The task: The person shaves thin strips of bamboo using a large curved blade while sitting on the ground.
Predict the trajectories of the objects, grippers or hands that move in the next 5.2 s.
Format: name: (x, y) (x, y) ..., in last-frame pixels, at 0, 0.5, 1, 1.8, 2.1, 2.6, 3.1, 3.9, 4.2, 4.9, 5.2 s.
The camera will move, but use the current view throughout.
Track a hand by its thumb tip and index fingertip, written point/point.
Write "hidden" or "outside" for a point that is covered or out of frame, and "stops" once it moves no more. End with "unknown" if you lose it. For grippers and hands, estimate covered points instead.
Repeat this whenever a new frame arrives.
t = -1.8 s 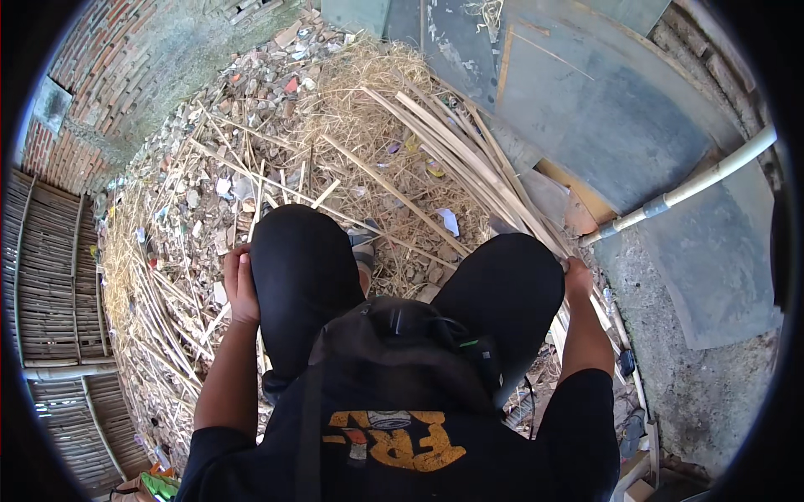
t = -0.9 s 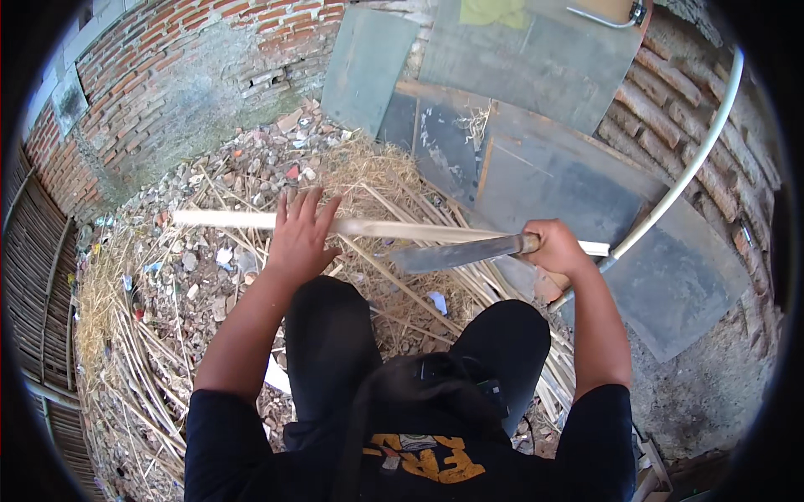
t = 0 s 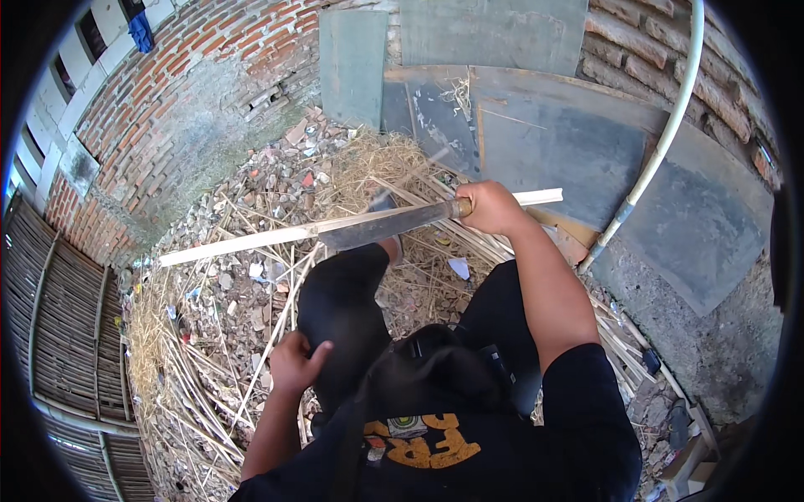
machete with wooden handle: (396, 223) (400, 221) (388, 237) (394, 209) (390, 178) (413, 159) (389, 209) (402, 215) (395, 213) (416, 179) (394, 206)
long flat bamboo strip: (364, 222) (372, 219) (345, 239) (377, 245) (359, 237) (376, 261) (374, 260) (376, 258) (381, 248) (375, 253) (384, 252)
left hand: (323, 340)/(304, 351) (335, 343)/(322, 354) (277, 309)/(246, 274) (309, 325)/(292, 331) (313, 320)/(299, 335) (326, 341)/(306, 344) (332, 333)/(316, 336) (329, 345)/(313, 356) (332, 341)/(317, 343) stops
right hand: (466, 217)/(463, 208) (467, 217)/(462, 208) (459, 227)/(457, 213) (460, 185)/(466, 167) (469, 195)/(475, 183) (458, 197)/(465, 186) (451, 224)/(446, 202) (461, 228)/(459, 213) (455, 223)/(451, 209) (464, 208)/(460, 193) (453, 226)/(448, 215)

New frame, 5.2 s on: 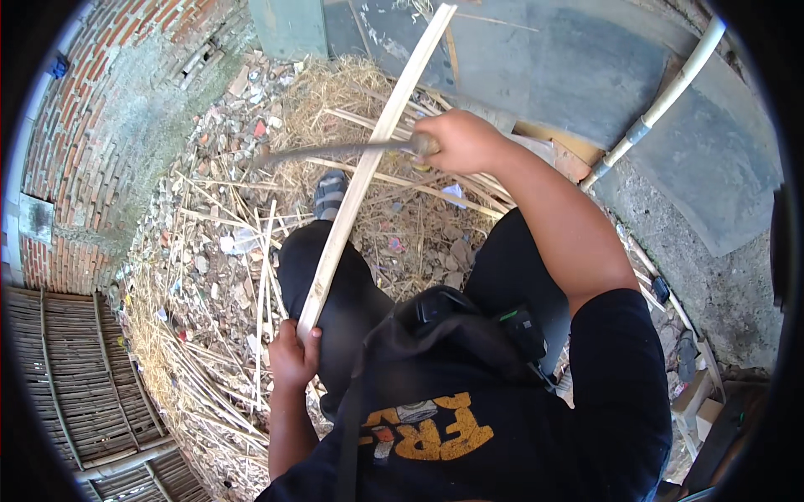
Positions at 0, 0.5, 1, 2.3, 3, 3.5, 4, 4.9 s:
machete with wooden handle: (349, 148) (359, 150) (338, 206) (336, 174) (352, 131) (351, 126) (342, 175) (368, 104)
long flat bamboo strip: (350, 203) (349, 216) (350, 203) (352, 199) (351, 189) (355, 191) (366, 195) (356, 205)
left hand: (316, 330)/(298, 328) (317, 329)/(302, 333) (317, 330)/(301, 331) (318, 333)/(301, 331) (320, 345)/(302, 343) stops
right hand: (431, 160)/(422, 145) (431, 157)/(426, 148) (428, 177)/(417, 163) (416, 175)/(420, 162) (430, 164)/(428, 153) (428, 151)/(425, 142) (419, 165)/(427, 151) (431, 138)/(439, 126)

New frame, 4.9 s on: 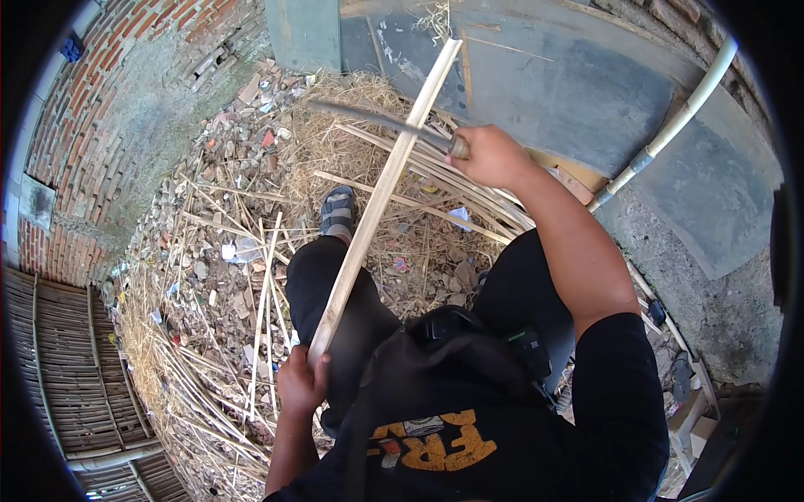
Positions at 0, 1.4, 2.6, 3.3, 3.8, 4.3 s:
machete with wooden handle: (389, 123) (371, 172) (366, 186) (389, 132) (402, 119) (383, 129)
left hand: (326, 356)/(309, 356) (323, 367)/(302, 368) (319, 368)/(310, 379) stops
right hand: (449, 162)/(457, 150) (454, 183)/(453, 166) (438, 192)/(441, 177) (451, 168)/(457, 161) (457, 165)/(466, 158) (446, 168)/(454, 160)

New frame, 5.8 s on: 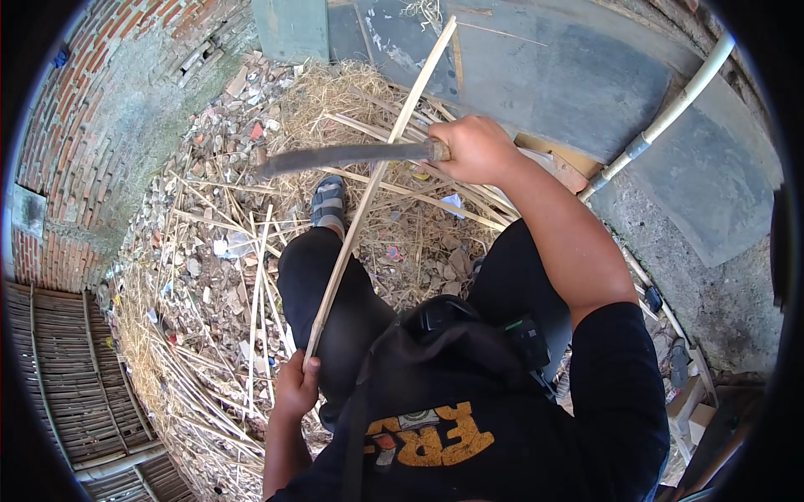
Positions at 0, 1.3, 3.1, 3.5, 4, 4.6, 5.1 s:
machete with wooden handle: (354, 153) (344, 168) (342, 194) (342, 192) (338, 200) (340, 227) (347, 190)
long flat bamboo strip: (364, 206) (357, 205) (356, 209) (352, 213) (350, 215) (355, 210) (354, 208)
left hand: (318, 356)/(311, 369) (310, 357)/(314, 371) (305, 359)/(319, 380) (302, 356)/(318, 379) stops
right hand: (438, 163)/(442, 150) (432, 172)/(429, 165) (423, 189)/(421, 183) (426, 185)/(422, 176) (420, 190)/(416, 186) (421, 193)/(415, 182) (426, 175)/(427, 167)

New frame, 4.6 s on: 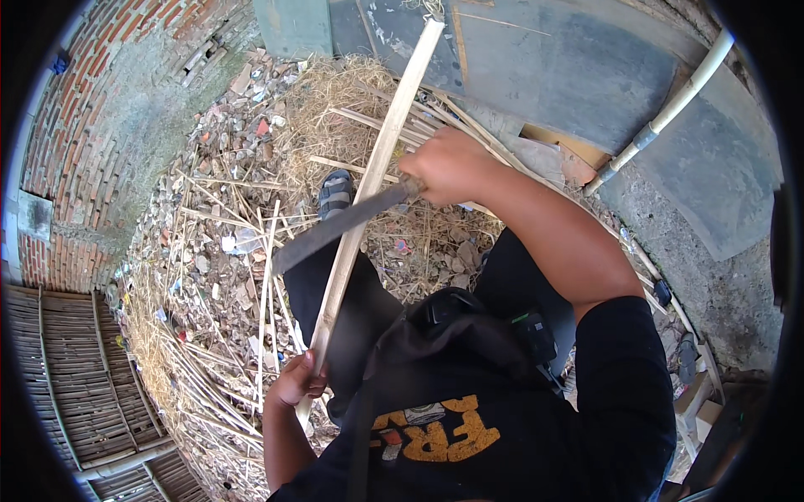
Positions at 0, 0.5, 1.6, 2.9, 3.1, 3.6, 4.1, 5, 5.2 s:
machete with wooden handle: (348, 220) (355, 183) (387, 87) (356, 185) (422, 119) (364, 198) (361, 187) (389, 111) (360, 191)
long flat bamboo strip: (363, 203) (362, 201) (361, 193) (368, 209) (372, 206) (384, 214) (380, 214) (369, 221) (368, 218)
left hand: (307, 349)/(322, 374) (307, 348)/(322, 372) (306, 347)/(323, 372) (319, 355)/(327, 373) (325, 355)/(326, 368) (320, 355)/(326, 373) (318, 355)/(325, 374) (317, 380)/(324, 397) (321, 380)/(328, 394)
right hand: (429, 185)/(423, 174) (434, 167)/(435, 158) (453, 122)/(460, 112) (443, 176)/(438, 167) (459, 164)/(451, 156) (448, 174)/(442, 167) (452, 170)/(449, 162) (468, 132)/(464, 124) (449, 165)/(439, 160)

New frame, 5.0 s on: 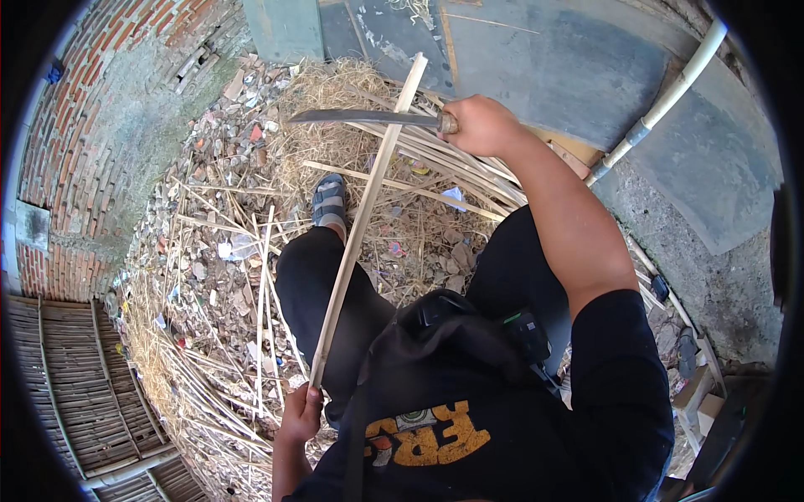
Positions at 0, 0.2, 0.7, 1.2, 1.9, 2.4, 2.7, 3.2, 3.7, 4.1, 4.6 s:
machete with wooden handle: (373, 117) (347, 198) (360, 152) (374, 106) (364, 154) (376, 117) (441, 33) (467, 39) (509, 31) (363, 163) (347, 188)
long flat bamboo strip: (359, 226) (358, 224) (363, 217) (367, 218) (360, 215) (363, 204) (363, 219) (362, 205) (380, 211) (349, 207) (355, 208)
left hand: (314, 386)/(322, 402) (318, 386)/(326, 399) (321, 382)/(325, 393) (321, 381)/(323, 390) (323, 381)/(324, 387) (325, 380)/(324, 386) (323, 379)/(321, 385) (325, 380)/(322, 386) (329, 384)/(320, 394) (328, 378)/(319, 390) (328, 374)/(319, 387)
right hand: (453, 133)/(449, 125) (434, 167)/(425, 163) (443, 143)/(440, 134) (454, 121)/(455, 111) (449, 135)/(444, 124) (464, 116)/(458, 107) (476, 88)/(481, 82) (475, 85)/(482, 81) (495, 70)/(506, 79) (453, 153)/(447, 144) (439, 164)/(435, 164)

